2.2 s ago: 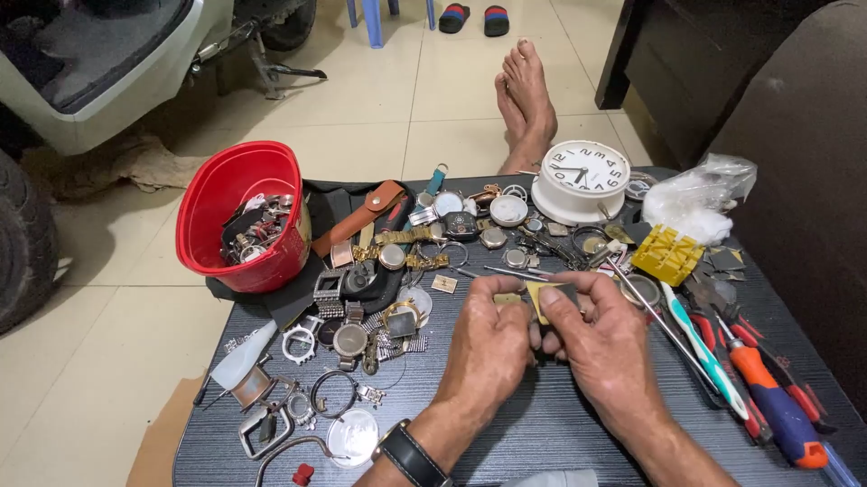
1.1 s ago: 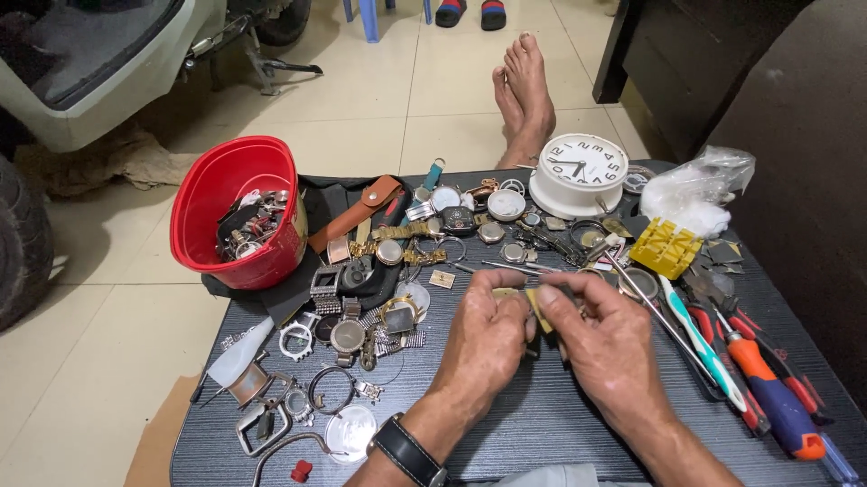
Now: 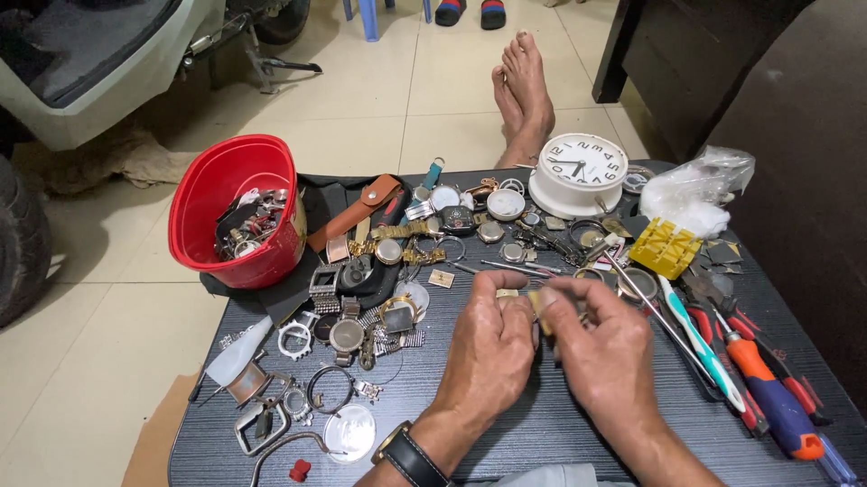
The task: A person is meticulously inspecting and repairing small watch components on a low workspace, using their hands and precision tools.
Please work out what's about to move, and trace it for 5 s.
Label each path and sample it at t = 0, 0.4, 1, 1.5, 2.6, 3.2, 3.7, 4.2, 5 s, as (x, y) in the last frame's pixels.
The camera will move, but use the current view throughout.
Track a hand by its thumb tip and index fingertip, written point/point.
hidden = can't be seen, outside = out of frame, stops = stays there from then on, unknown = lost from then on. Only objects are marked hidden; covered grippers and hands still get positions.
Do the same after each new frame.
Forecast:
folded yellow and gray sandpaper: (539, 306) (532, 309) (542, 302) (533, 301) (539, 301) (567, 289) (551, 307) (539, 307) (566, 285)
small silver metal watch part: hidden hidden hidden (523, 306) hidden (544, 316) (521, 293) (528, 291) (547, 331)
left hand: (524, 301)/(525, 283) (519, 300)/(522, 283) (518, 299)/(522, 283) (513, 298)/(520, 278) (534, 308)/(520, 277) (550, 324)/(537, 280) (517, 306)/(523, 290) (525, 304)/(528, 287) (532, 313)/(536, 288)
right hand: (547, 307)/(550, 293) (542, 308)/(544, 293) (547, 300)/(549, 289) (537, 299)/(543, 285) (546, 299)/(545, 287) (551, 295)/(552, 286) (535, 312)/(533, 296) (543, 311)/(540, 281) (548, 296)/(553, 287)

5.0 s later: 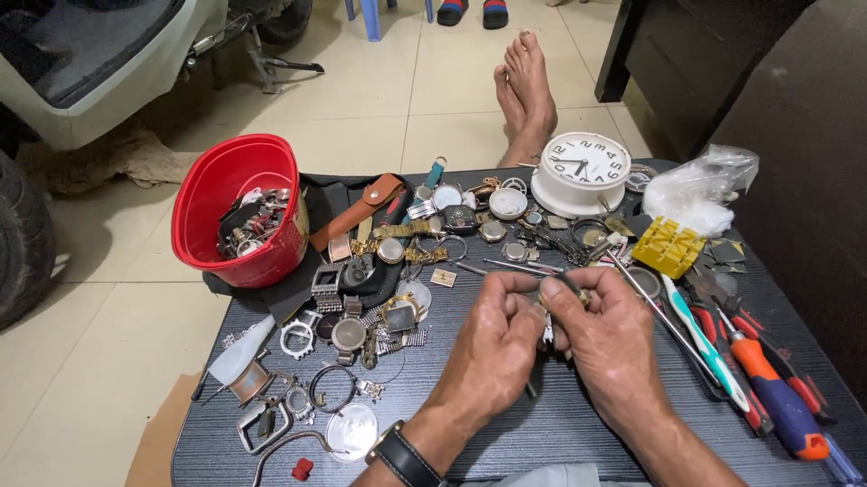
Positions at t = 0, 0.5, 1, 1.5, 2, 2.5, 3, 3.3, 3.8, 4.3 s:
folded yellow and gray sandpaper: (566, 284) (561, 284) (553, 290) (537, 295) (542, 307) (545, 308) (544, 303) (547, 302) (550, 297) (550, 292)
small silver metal watch part: (547, 330) (543, 330) (525, 297) (536, 318) (536, 325) (535, 331) hidden hidden hidden (539, 321)
left hand: (532, 312)/(536, 288) (530, 308)/(527, 278) (516, 292)/(512, 269) (525, 303)/(520, 271) (522, 299)/(518, 273) (527, 305)/(523, 277) (538, 326)/(527, 278) (528, 327)/(523, 279) (532, 335)/(531, 284) (531, 331)/(528, 286)
right hand: (549, 295)/(554, 287) (549, 294)/(554, 286) (550, 304)/(556, 277) (549, 294)/(564, 266) (541, 307)/(546, 286) (544, 307)/(551, 287) (545, 299)/(553, 283) (546, 304)/(556, 281) (549, 297)/(559, 280) (544, 299)/(554, 291)

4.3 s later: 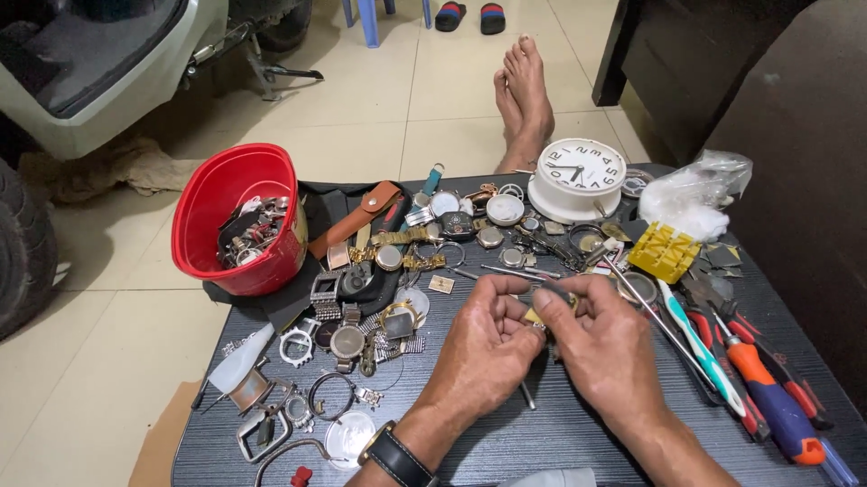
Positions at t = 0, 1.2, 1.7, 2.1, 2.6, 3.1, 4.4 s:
folded yellow and gray sandpaper: (549, 298) (551, 296) (554, 295) (555, 297) (541, 302) (538, 305) (565, 287)
small silver metal watch part: (538, 326) (543, 320) (546, 323) (540, 322) hidden hidden (546, 310)
left hand: (530, 337)/(527, 291) (535, 335)/(528, 286) (536, 340)/(529, 288) (531, 336)/(527, 287) (535, 331)/(526, 287) (541, 332)/(520, 282) (542, 321)/(539, 322)
right hand: (542, 304)/(552, 296) (551, 293)/(559, 304) (554, 295)/(564, 299) (549, 302)/(561, 301) (538, 304)/(553, 304) (542, 305)/(554, 306) (558, 292)/(570, 293)

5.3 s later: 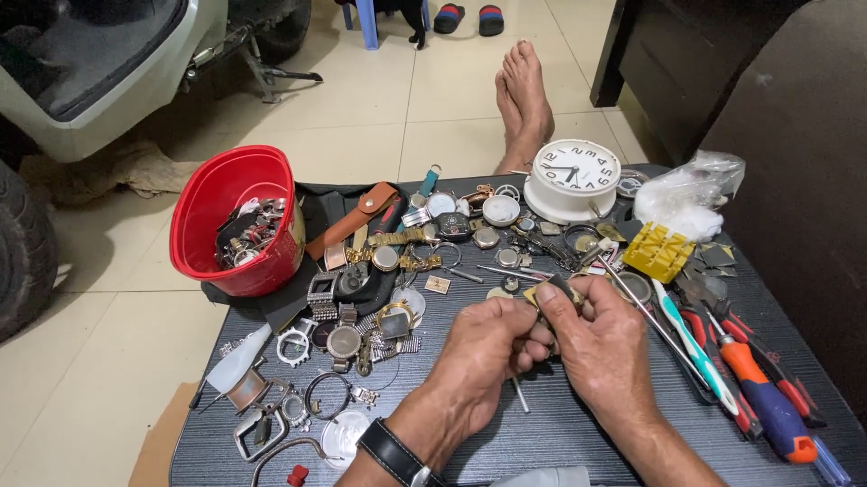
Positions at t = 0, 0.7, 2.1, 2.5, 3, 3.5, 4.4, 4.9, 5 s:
left hand: (530, 314)/(537, 322) (527, 309)/(535, 311) (536, 311)/(545, 307) (528, 308)/(543, 293) (534, 319)/(546, 300) (534, 320)/(542, 298) (535, 320)/(543, 301) (529, 312)/(538, 293) (522, 307)/(535, 296)
right hand: (543, 297)/(550, 304) (537, 300)/(549, 293) (544, 293)/(554, 300) (541, 297)/(551, 297) (544, 292)/(553, 298) (550, 287)/(560, 292) (544, 296)/(555, 293) (551, 286)/(561, 289) (546, 292)/(556, 295)

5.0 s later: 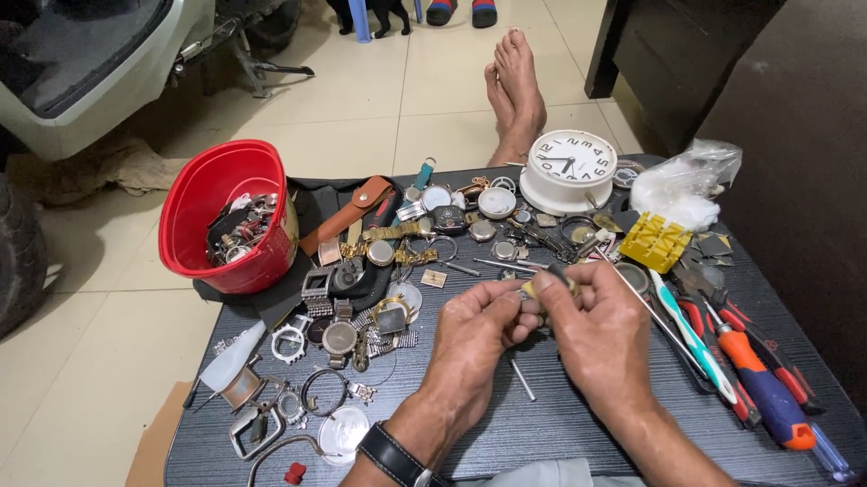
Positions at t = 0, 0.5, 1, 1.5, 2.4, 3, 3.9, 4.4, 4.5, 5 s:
folded yellow and gray sandpaper: (547, 280) (540, 285) (551, 279) (553, 289) (552, 291) (556, 286) (562, 283) (565, 282) (557, 284) (553, 283)
small silver metal watch part: (522, 292) (520, 299) (535, 300) (529, 298) (531, 315) (537, 311) (532, 306) (545, 309) (537, 307) (537, 317)
left hand: (519, 300)/(532, 289) (512, 298)/(528, 297) (528, 303)/(539, 301) (525, 304)/(540, 289) (522, 304)/(515, 279) (528, 307)/(532, 294) (528, 323)/(515, 277) (537, 317)/(520, 279) (532, 316)/(515, 276) (529, 314)/(513, 279)
right hand: (543, 284)/(553, 287) (537, 287)/(551, 290) (546, 284)/(558, 281) (542, 297)/(550, 289) (535, 302)/(547, 279) (541, 295)/(546, 276) (542, 294)/(557, 266) (545, 285)/(563, 262) (541, 290)/(552, 262) (540, 295)/(552, 274)

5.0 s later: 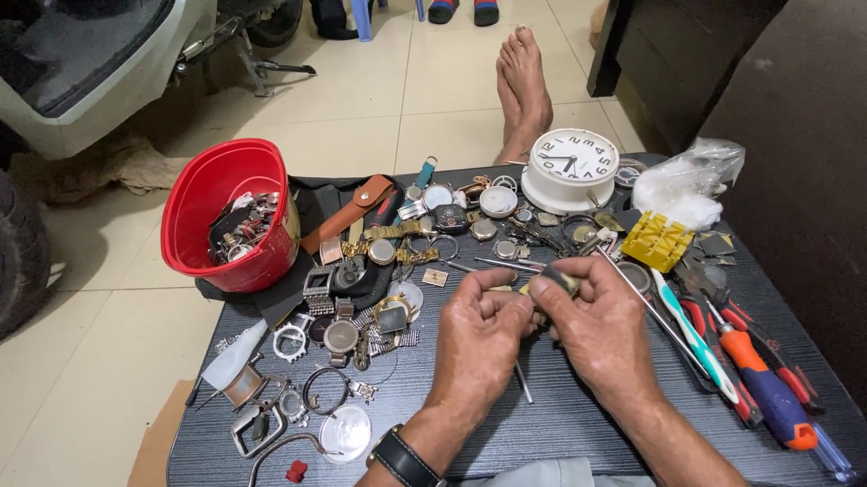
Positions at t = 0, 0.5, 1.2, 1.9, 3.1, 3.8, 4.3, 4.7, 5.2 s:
folded yellow and gray sandpaper: (553, 281) (548, 284) (543, 288) (552, 283) (547, 288) (552, 285) (546, 279) (536, 281) (534, 284)
small silver metal watch part: (536, 315) (534, 306) (530, 293) hidden (522, 311) (533, 312) (524, 289) hidden hidden
left hand: (528, 312)/(513, 277) (527, 306)/(514, 278) (521, 305)/(511, 277) (527, 312)/(518, 280) (512, 306)/(504, 280) (520, 305)/(515, 278) (515, 299)/(508, 271) stops

